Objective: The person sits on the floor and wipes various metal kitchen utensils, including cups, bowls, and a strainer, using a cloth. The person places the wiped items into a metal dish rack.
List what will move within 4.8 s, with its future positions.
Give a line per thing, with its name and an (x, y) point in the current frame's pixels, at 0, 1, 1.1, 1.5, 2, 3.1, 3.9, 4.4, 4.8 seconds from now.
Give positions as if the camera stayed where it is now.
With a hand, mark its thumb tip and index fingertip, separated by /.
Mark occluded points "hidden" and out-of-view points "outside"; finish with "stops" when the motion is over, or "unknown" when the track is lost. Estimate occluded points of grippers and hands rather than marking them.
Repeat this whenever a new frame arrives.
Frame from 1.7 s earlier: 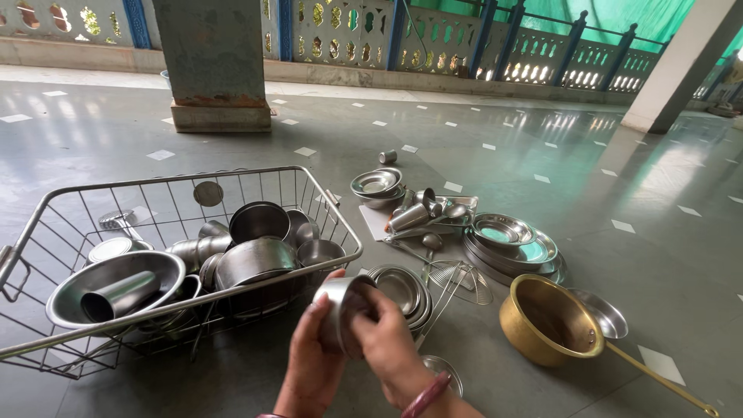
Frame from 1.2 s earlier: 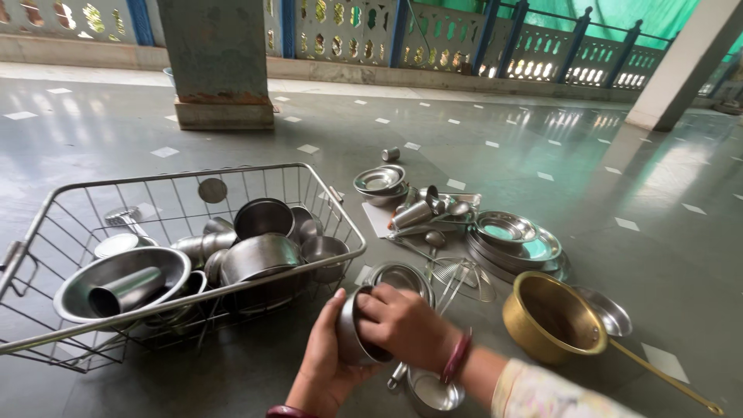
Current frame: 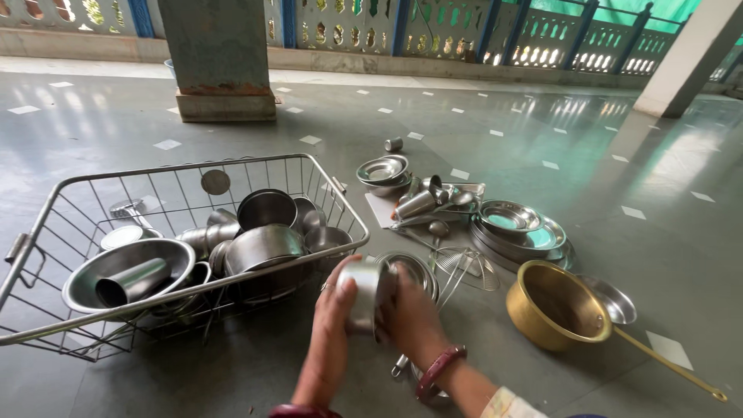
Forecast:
pink wiping cloth: (387, 304) (339, 332) (337, 332) (352, 306) (351, 307) (480, 345) (443, 327) (457, 330) (462, 328)
small straight-sided steel bowl: (366, 297) (297, 287) (278, 285) (235, 284) (201, 267) (206, 289) stops
small rimmed steel bowl: (434, 392) hidden hidden hidden hidden (460, 377) (425, 364) (440, 370) (453, 357)
left hand: (344, 282)/(361, 264) (242, 285)/(286, 263) (223, 290)/(273, 266) (180, 300)/(224, 264) (176, 288)/(189, 262) (443, 400)/(448, 376) (392, 343)/(407, 343) (400, 341)/(419, 352) (439, 342)/(423, 368)
right hand: (382, 297)/(391, 274) (343, 301)/(313, 321) (359, 298)/(326, 310) (396, 284)/(361, 291) (390, 286)/(362, 300) (505, 324)/(479, 321) (416, 359)/(423, 326) (444, 350)/(453, 325) (458, 334)/(454, 317)

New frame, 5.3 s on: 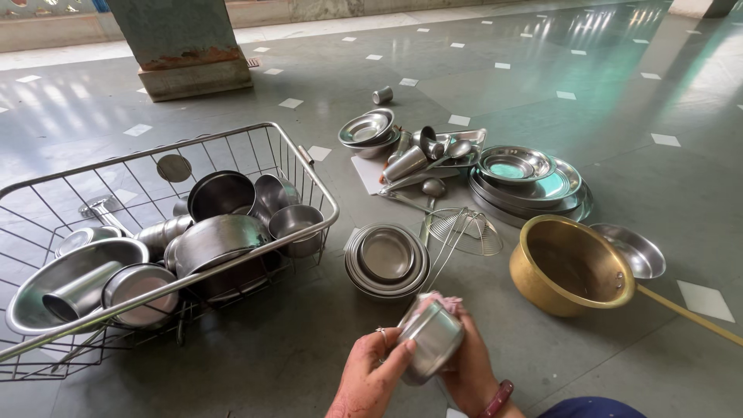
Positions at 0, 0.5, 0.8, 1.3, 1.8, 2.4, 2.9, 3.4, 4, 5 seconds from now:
pink wiping cloth: (447, 307) (414, 321) (437, 307) (433, 391) (433, 383) (396, 330) (438, 332) (416, 343) (432, 379) (374, 401)
small rimmed steel bowl: (428, 340) (395, 356) (423, 348) (435, 333) (413, 312) (374, 347) (403, 352) (404, 382) (397, 372) (360, 370)
left hand: (409, 346)/(411, 346) (381, 332)/(387, 322) (408, 338)/(398, 356) (435, 359)/(434, 347) (410, 368)/(423, 352) (356, 342)/(376, 330) (356, 328)/(394, 322) (383, 336)/(406, 334) (375, 338)/(376, 325) (339, 330)/(364, 324)
right hand: (456, 308)/(424, 308) (396, 354)/(404, 319) (457, 310)/(426, 308) (430, 337)/(410, 346) (432, 327)/(422, 348) (374, 379)/(374, 334) (428, 335)/(431, 304) (411, 346)/(407, 329) (441, 334)/(409, 342) (372, 357)/(375, 337)

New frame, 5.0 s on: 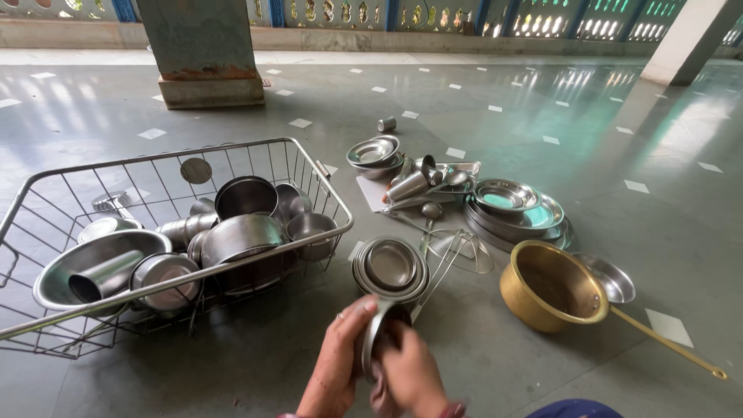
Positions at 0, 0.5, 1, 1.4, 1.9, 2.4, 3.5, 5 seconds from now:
pink wiping cloth: (384, 377) (387, 325) (371, 319) (357, 315) (353, 334) (389, 344) (350, 307) (430, 310)
small rimmed steel bowl: (383, 338) (381, 331) (361, 324) (353, 327) (348, 302) (346, 339) (337, 290) (168, 259)
left hand: (370, 303)/(386, 303) (357, 296)/(380, 307) (332, 286)/(365, 285) (329, 292)/(356, 303) (316, 283)/(335, 268) (315, 296)/(329, 290) (301, 277)/(295, 310) (380, 304)/(376, 288)
right hand: (385, 339)/(387, 324) (376, 387)/(370, 360) (368, 362)/(348, 349) (360, 361)/(334, 342) (340, 360)/(337, 327) (361, 368)/(349, 319) (368, 256)/(352, 258) (447, 284)/(436, 286)

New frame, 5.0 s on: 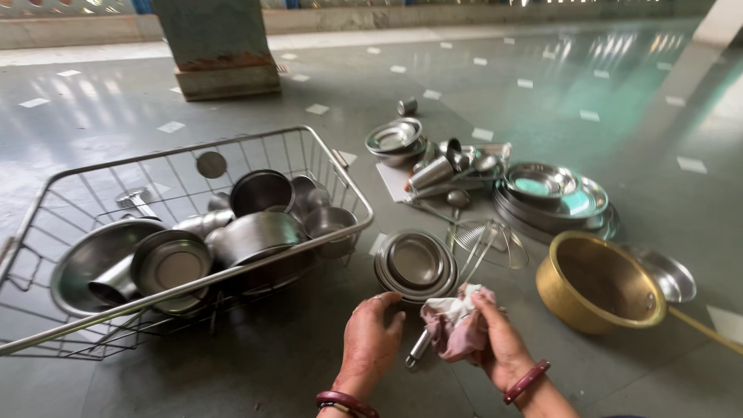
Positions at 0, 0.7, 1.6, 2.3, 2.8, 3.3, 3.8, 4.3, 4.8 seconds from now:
pink wiping cloth: (457, 324) (488, 306) (449, 329) (449, 318) (449, 362) (466, 330) (395, 310) (370, 338) (398, 292)
shallow small steel bowl: (416, 260) (440, 261) (426, 348) (433, 342) (444, 331) (438, 348) (382, 328) (352, 343) (362, 316)
left hand: (400, 317)/(395, 298) (426, 275)/(429, 269) (404, 310)/(422, 334) (424, 329)/(426, 337) (427, 323)/(417, 345) (411, 332)/(416, 332) (363, 293)/(383, 302) (331, 300)/(374, 298) (347, 291)/(349, 329)
right hand: (477, 294)/(464, 296) (530, 295)/(507, 290) (440, 321)/(438, 308) (449, 309)/(440, 306) (460, 310)/(432, 311) (473, 311)/(458, 309) (396, 300)/(394, 287) (357, 341)/(358, 316) (396, 223)/(378, 233)

